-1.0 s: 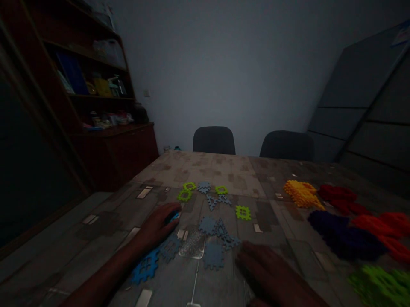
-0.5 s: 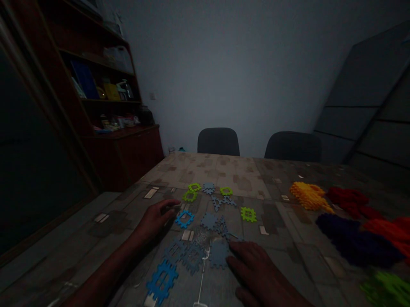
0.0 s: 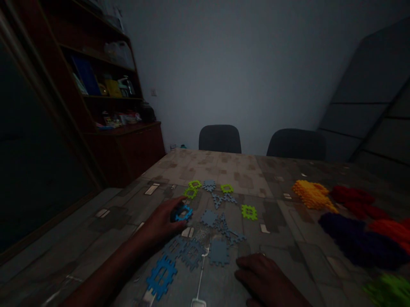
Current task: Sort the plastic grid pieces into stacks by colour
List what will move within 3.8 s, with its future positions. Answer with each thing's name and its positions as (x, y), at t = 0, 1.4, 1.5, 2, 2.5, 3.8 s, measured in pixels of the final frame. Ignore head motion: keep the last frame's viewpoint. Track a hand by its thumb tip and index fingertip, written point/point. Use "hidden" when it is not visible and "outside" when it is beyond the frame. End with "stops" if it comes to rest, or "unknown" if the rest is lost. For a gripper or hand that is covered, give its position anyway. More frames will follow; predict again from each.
blue plastic piece with round hole: (183, 213) (200, 225) (201, 225) (229, 252) (251, 293) (247, 292)
blue plastic grid square: (161, 276) (231, 276) (236, 276) (262, 274) (265, 275) (272, 282)
left hand: (185, 221)/(187, 199) (198, 235)/(204, 210) (200, 236)/(206, 211) (221, 262)/(237, 233) (232, 305)/(260, 266) (233, 303)/(252, 266)

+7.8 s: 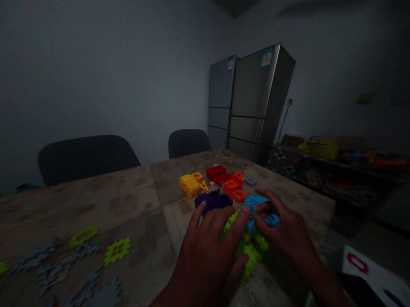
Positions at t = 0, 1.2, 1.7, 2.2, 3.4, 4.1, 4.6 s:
solid grey plastic square: (106, 297) (106, 297) (106, 297) (106, 297) (125, 306) (132, 289) (134, 286)
green plastic frame piece: outside outside outside outside (7, 293) stops
right hand: (259, 213)/(254, 191) (267, 220)/(263, 197) unknown

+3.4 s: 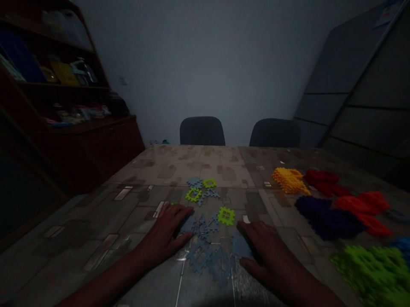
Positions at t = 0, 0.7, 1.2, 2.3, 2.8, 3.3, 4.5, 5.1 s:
solid grey plastic square: (241, 245) (243, 237) (245, 236) (246, 238) (252, 233) (257, 232) stops
solid grey plastic square: (188, 225) (195, 239) (206, 244) (198, 257) hidden hidden hidden hidden
grey plastic grid square: (220, 265) (220, 265) (220, 265) (220, 265) (220, 265) (219, 276) (228, 283) (225, 274)
grey plastic grid square: (200, 257) (200, 257) (200, 257) (200, 257) (200, 257) (202, 259) (204, 276) (205, 275)
left hand: (190, 231)/(193, 212) (198, 255)/(202, 216) (212, 263)/(213, 216) (191, 276)/(211, 240) (197, 280)/(209, 232) (188, 275)/(207, 225) (197, 305)/(212, 243) (185, 265)/(204, 232)
right hand: (248, 262)/(237, 227) (254, 248)/(242, 223) (254, 248)/(244, 216) (255, 253)/(244, 218) (258, 242)/(248, 217) (227, 293)/(214, 260) (243, 279)/(235, 243) (236, 296)/(219, 238)

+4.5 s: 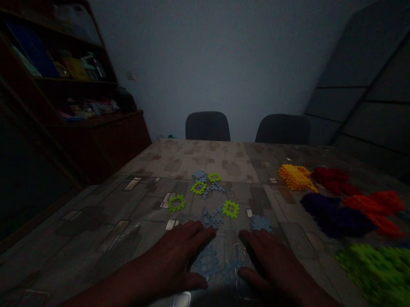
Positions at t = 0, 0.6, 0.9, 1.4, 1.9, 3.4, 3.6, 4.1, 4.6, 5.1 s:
solid grey plastic square: (260, 224) (260, 224) (260, 224) (258, 229) (255, 232) (257, 233) (260, 234) (285, 214) (265, 241) (256, 246)
solid grey plastic square: (200, 175) (200, 175) (200, 175) (200, 175) (200, 175) hidden (206, 175) (257, 243) (251, 242) (247, 241)
grey plastic grid square: (231, 271) (228, 262) (212, 263) (214, 262) (209, 262) stops
left hand: (201, 288)/(216, 234) (190, 252)/(208, 223) (189, 245)/(205, 223) (207, 288)/(224, 246) (209, 264)/(217, 234) unknown
right hand: (245, 269)/(238, 235) (238, 283)/(223, 229) (221, 284)/(206, 230) (257, 234)/(249, 214) (261, 242)/(250, 214) (267, 247)/(253, 215) (267, 243)/(254, 209) (285, 218)/(285, 188) (273, 255)/(259, 210) (271, 273)/(250, 219)

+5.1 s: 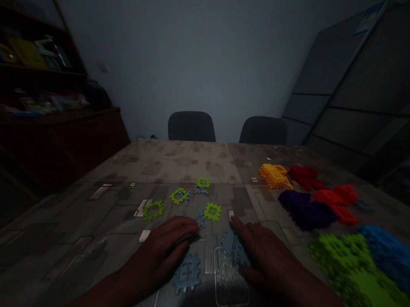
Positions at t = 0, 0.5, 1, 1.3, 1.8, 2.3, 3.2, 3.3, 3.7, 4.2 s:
left hand: (185, 242)/(199, 233) (186, 241)/(202, 233) (185, 241)/(201, 235) (185, 242)/(202, 238) (186, 244)/(201, 242) (186, 246)/(202, 245) (170, 297)/(204, 245) (171, 296)/(204, 245) (182, 297)/(210, 259) (212, 289)/(223, 278)
right hand: (251, 273)/(232, 221) (240, 259)/(230, 214) (258, 264)/(237, 216) (261, 262)/(220, 227) (249, 269)/(221, 225) (247, 268)/(222, 225) (251, 271)/(226, 224) (250, 272)/(225, 224) (249, 278)/(226, 225) (251, 273)/(225, 226)

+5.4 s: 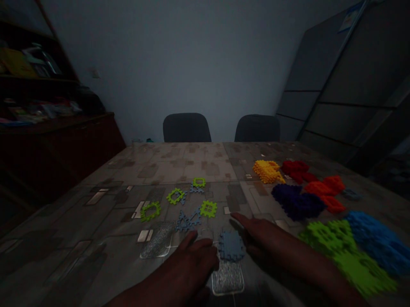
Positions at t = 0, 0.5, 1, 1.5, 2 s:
left hand: (195, 290)/(219, 271) (205, 292)/(220, 277) (207, 290)/(221, 280) (210, 293)/(220, 281) (204, 289)/(220, 278)
right hand: (255, 245)/(233, 216) (253, 245)/(233, 212) (243, 268)/(218, 222) (241, 267)/(218, 222) (246, 268)/(220, 222)

